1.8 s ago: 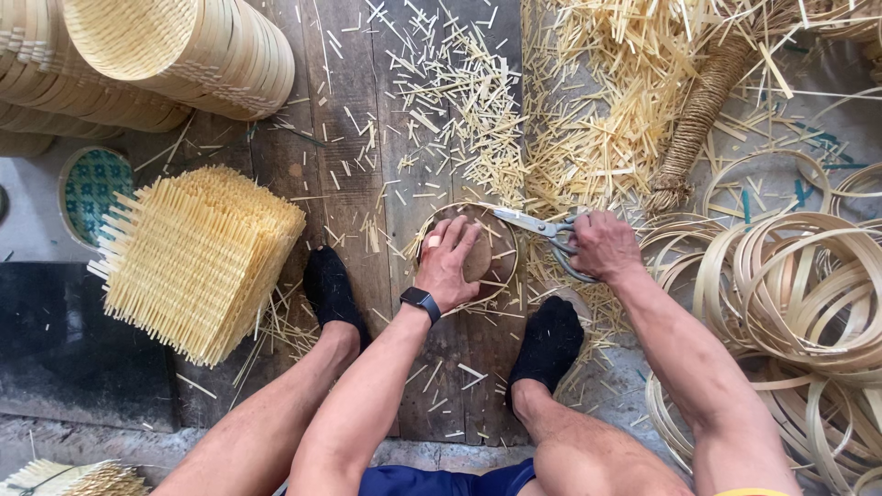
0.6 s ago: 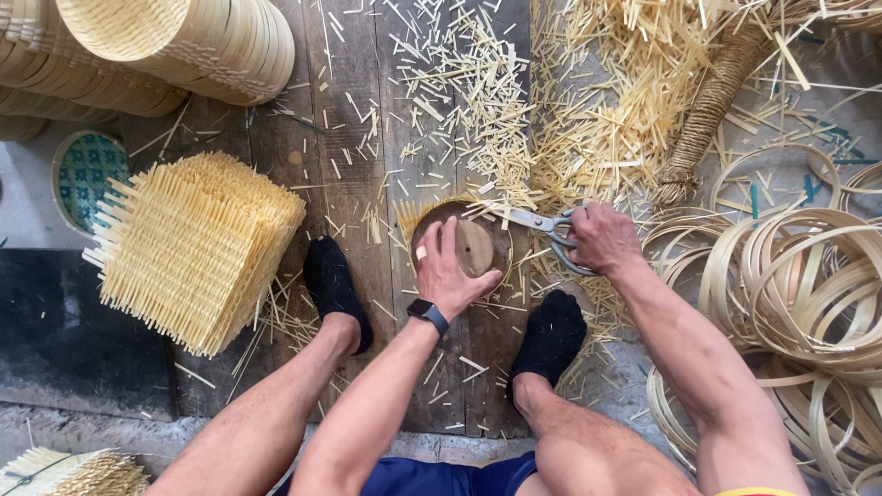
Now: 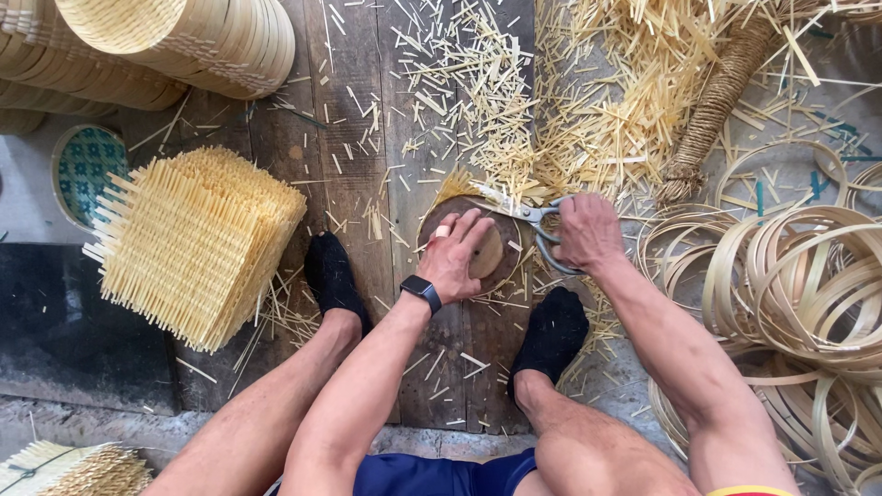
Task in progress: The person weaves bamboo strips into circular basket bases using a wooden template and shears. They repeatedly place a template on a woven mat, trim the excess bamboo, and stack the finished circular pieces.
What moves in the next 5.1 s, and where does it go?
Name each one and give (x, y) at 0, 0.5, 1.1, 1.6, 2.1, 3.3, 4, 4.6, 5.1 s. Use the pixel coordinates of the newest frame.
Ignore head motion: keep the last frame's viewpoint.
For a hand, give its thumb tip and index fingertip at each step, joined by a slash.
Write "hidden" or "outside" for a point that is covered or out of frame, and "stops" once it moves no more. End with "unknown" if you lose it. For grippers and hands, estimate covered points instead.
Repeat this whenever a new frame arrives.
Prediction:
large metal shears: (535, 216) (547, 217) (540, 216) (590, 176) (614, 180) stops
round wooden template with knob: (470, 247) (470, 243) (472, 246) (474, 248) (488, 263) (491, 251) (498, 246) (528, 266) (557, 263)
round woven bamboo tray: (470, 245) (470, 243) (472, 246) (474, 250) (488, 261) (491, 252) (484, 237) (442, 237) (450, 230)
left hand: (474, 283)/(491, 221) (482, 283)/(491, 224) (460, 290)/(499, 240) (490, 295)/(495, 237) (477, 218)/(475, 209) (447, 265)/(449, 264) (465, 285)/(460, 252) (390, 225)/(404, 222) (425, 281)/(441, 269)
right hand: (559, 228)/(576, 217) (566, 223)/(585, 212) (557, 234)/(581, 212) (574, 212)/(613, 204) (526, 244)/(534, 240) (536, 275)/(531, 272) (517, 264)/(531, 250) (549, 290)/(537, 242) (584, 289)/(565, 257)

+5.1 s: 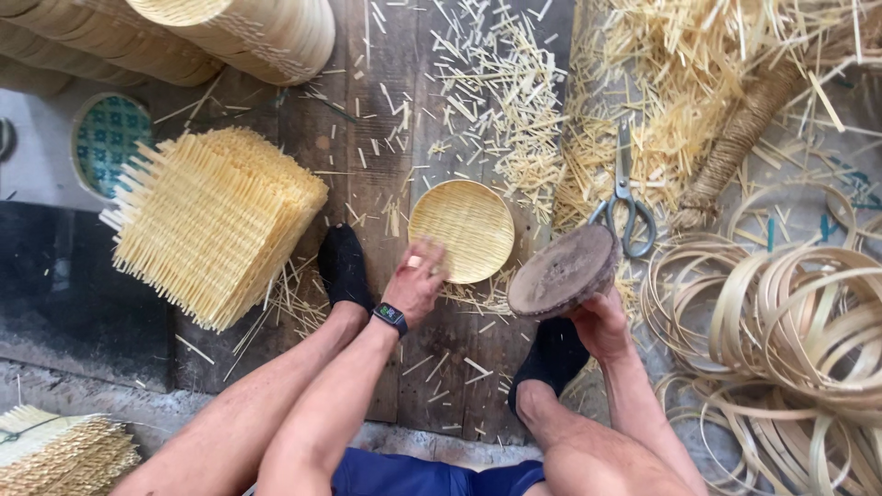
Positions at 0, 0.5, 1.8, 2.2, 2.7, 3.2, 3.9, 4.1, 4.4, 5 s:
round wooden template with knob: (562, 271) (576, 285) (491, 249) (481, 256) hidden hidden hidden hidden hidden hidden
round woven bamboo tray: (460, 231) outside (178, 0) stops
woven bamboo mat for a basket base: (197, 231) (197, 231) (198, 244) (190, 238) (476, 252) stops
thin bamboo hoop: hidden hidden hidden hidden hidden hidden hidden outside outside (680, 269)
left hand: (431, 279)/(448, 269) (215, 21)/(234, 21) (259, 239)/(201, 178) (203, 268)/(203, 259) (453, 313)/(468, 292) (429, 247)/(420, 233) (425, 229)/(392, 202) (426, 226)/(396, 201) (432, 230)/(403, 205) (518, 242)/(514, 201)
right hand: (588, 297)/(570, 267) (601, 310)/(587, 278) (513, 267)/(507, 256) (525, 290)/(513, 284) (531, 259)/(529, 253) (530, 257)/(534, 246) outside outside (836, 298)/(849, 290) (738, 342)/(739, 325)

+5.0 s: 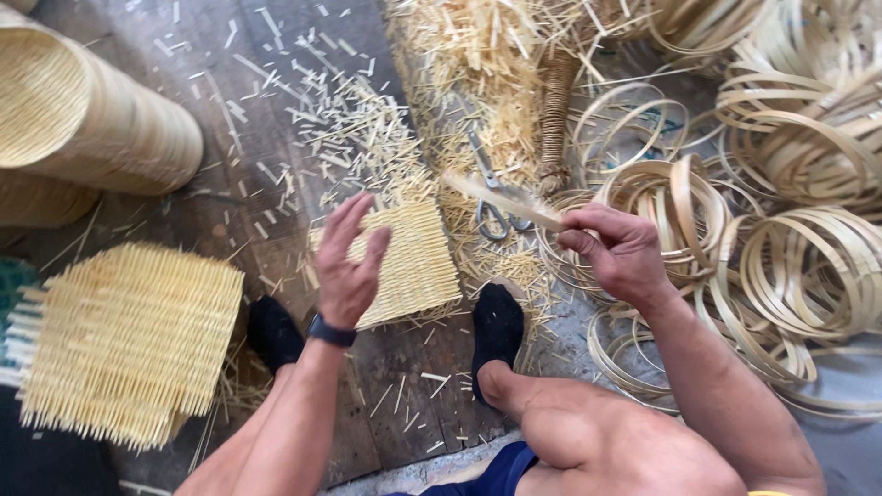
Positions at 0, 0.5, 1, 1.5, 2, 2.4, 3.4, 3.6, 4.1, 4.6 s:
thin bamboo hoop: (507, 203) (435, 279) (383, 261) (396, 284) (382, 266) (381, 261) (387, 273) (384, 268) (392, 265) (393, 264)
left hand: (383, 230)/(369, 200) (355, 243)/(367, 262) (295, 254)/(314, 278) (321, 249)/(326, 274) (332, 274)/(328, 272) (336, 272)/(327, 268) (339, 282)/(332, 279) (339, 249)/(331, 238) (372, 219)/(372, 212) (367, 214)/(368, 215)
right hand: (566, 237)/(562, 225) (480, 208)/(478, 244) (453, 203)/(431, 230) (441, 214)/(444, 244) (425, 246)/(428, 240) (426, 243)/(428, 236) (429, 251)/(433, 242) (430, 252)/(435, 258) (402, 308)/(407, 297) (398, 304)/(398, 321)

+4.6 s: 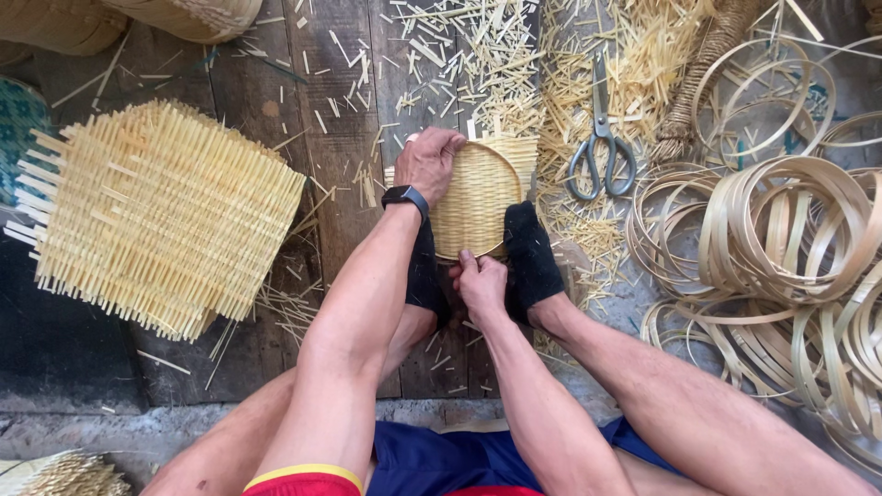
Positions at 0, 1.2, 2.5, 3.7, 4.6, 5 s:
large metal shears: (602, 135) (602, 135) (602, 135) (566, 183) (551, 175) (542, 172)
round wooden template with knob: hidden hidden (495, 176) (471, 194) (480, 199) (481, 197)
woven bamboo mat for a basket base: (471, 198) (459, 204) (492, 179) (465, 199) stops
thin bamboo hoop: (470, 200) (461, 201) (499, 189) (471, 194) (480, 199) (481, 197)
left hand: (460, 134)/(458, 134) (453, 138)/(443, 125) (471, 197)/(474, 185) (472, 243)/(485, 168) (468, 235)/(501, 178) (494, 231)/(476, 157)
right hand: (461, 244)/(455, 261) (481, 124)/(492, 140) (723, 213)/(723, 204) (562, 207)/(586, 182) (555, 196)/(581, 179) (554, 193)/(577, 176)

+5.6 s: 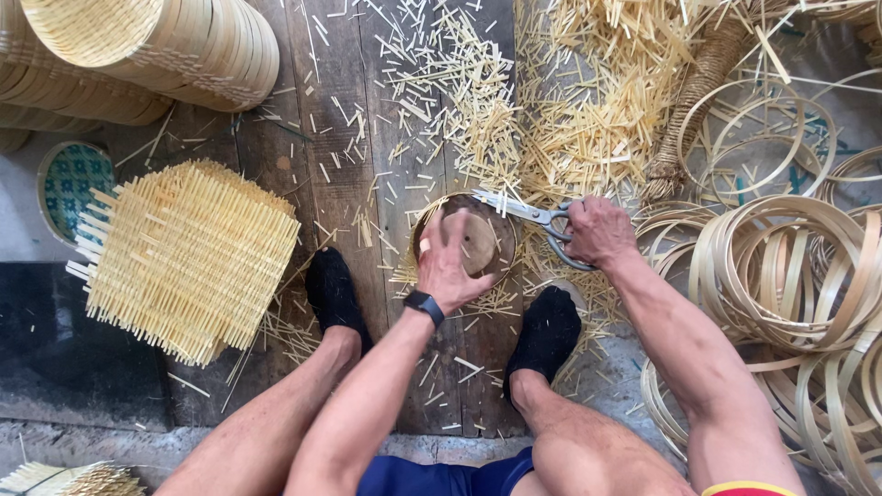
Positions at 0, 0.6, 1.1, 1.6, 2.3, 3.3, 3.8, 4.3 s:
large metal shears: (546, 219) (540, 222) (541, 219) (541, 217) (529, 211) (594, 181) (586, 187) (586, 187)
round wooden template with knob: (466, 242) (461, 247) (460, 246) (460, 246) (464, 243) (471, 248) (480, 253) (469, 258)
woven bamboo mat for a basket base: (464, 242) (459, 247) (458, 247) (459, 245) (463, 243) (472, 248) (483, 252) (470, 258)
thin bamboo hoop: (464, 242) (459, 247) (458, 247) (459, 245) (463, 243) (472, 248) (483, 251) (470, 258)
left hand: (487, 279)/(462, 212) (476, 283)/(475, 219) (482, 274)/(466, 214) (488, 275)/(457, 213) (483, 280)/(475, 218) (460, 199)/(452, 194) (490, 201)/(485, 196) (424, 245)/(419, 242)
right hand: (571, 228)/(581, 223) (563, 226)/(576, 221) (568, 220)/(578, 218) (573, 215)/(582, 218) (552, 224)/(571, 210) (565, 222)/(584, 202) (520, 242)/(526, 240) (514, 264)/(521, 264)

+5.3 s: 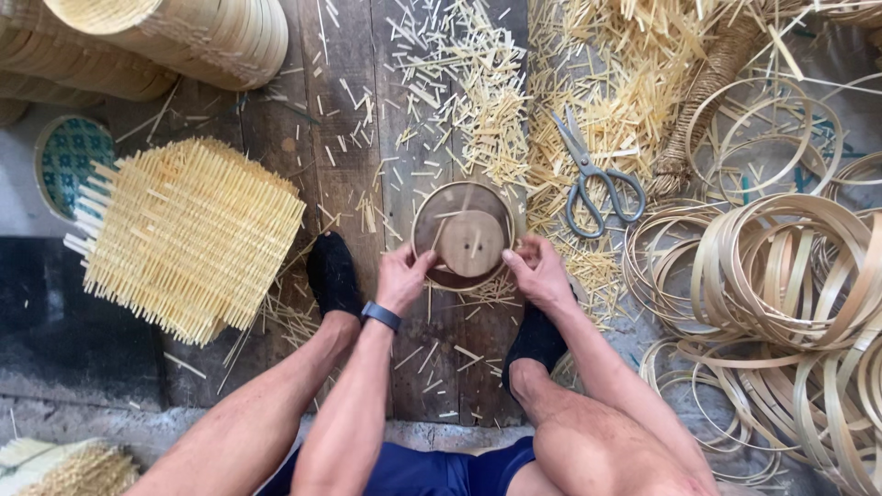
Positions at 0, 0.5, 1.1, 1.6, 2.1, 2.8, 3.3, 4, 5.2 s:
round wooden template with knob: (464, 237) (501, 245) (553, 250) (539, 269) (518, 262) (468, 229) hidden hidden hidden
woven bamboo mat for a basket base: (463, 236) (458, 232) (437, 207) outside outside outside stops
thin bamboo hoop: (463, 236) (458, 232) (437, 207) outside outside outside stops
square woven bamboo mat: (201, 237) (201, 237) (201, 237) (201, 237) (201, 237) (306, 207) (453, 229) (461, 227) (441, 271)
thin bamboo hoop: hidden hidden hidden hidden hidden hidden hidden (716, 247) (503, 275)
left hand: (436, 246)/(432, 237) (411, 205)/(426, 218) (467, 245)/(472, 228) (129, 19)/(149, 14) (154, 38)/(128, 0) (324, 255)/(325, 236) (440, 268)/(420, 233) (419, 231)/(398, 216) (410, 211)/(416, 241)
right hand: (503, 259)/(520, 244) (516, 259)/(513, 222) (586, 266)/(564, 243) (572, 279)/(553, 257) (548, 266)/(527, 251) (516, 257)/(505, 252) (506, 241)/(511, 230) (662, 186)/(686, 171) (556, 195)/(554, 258)

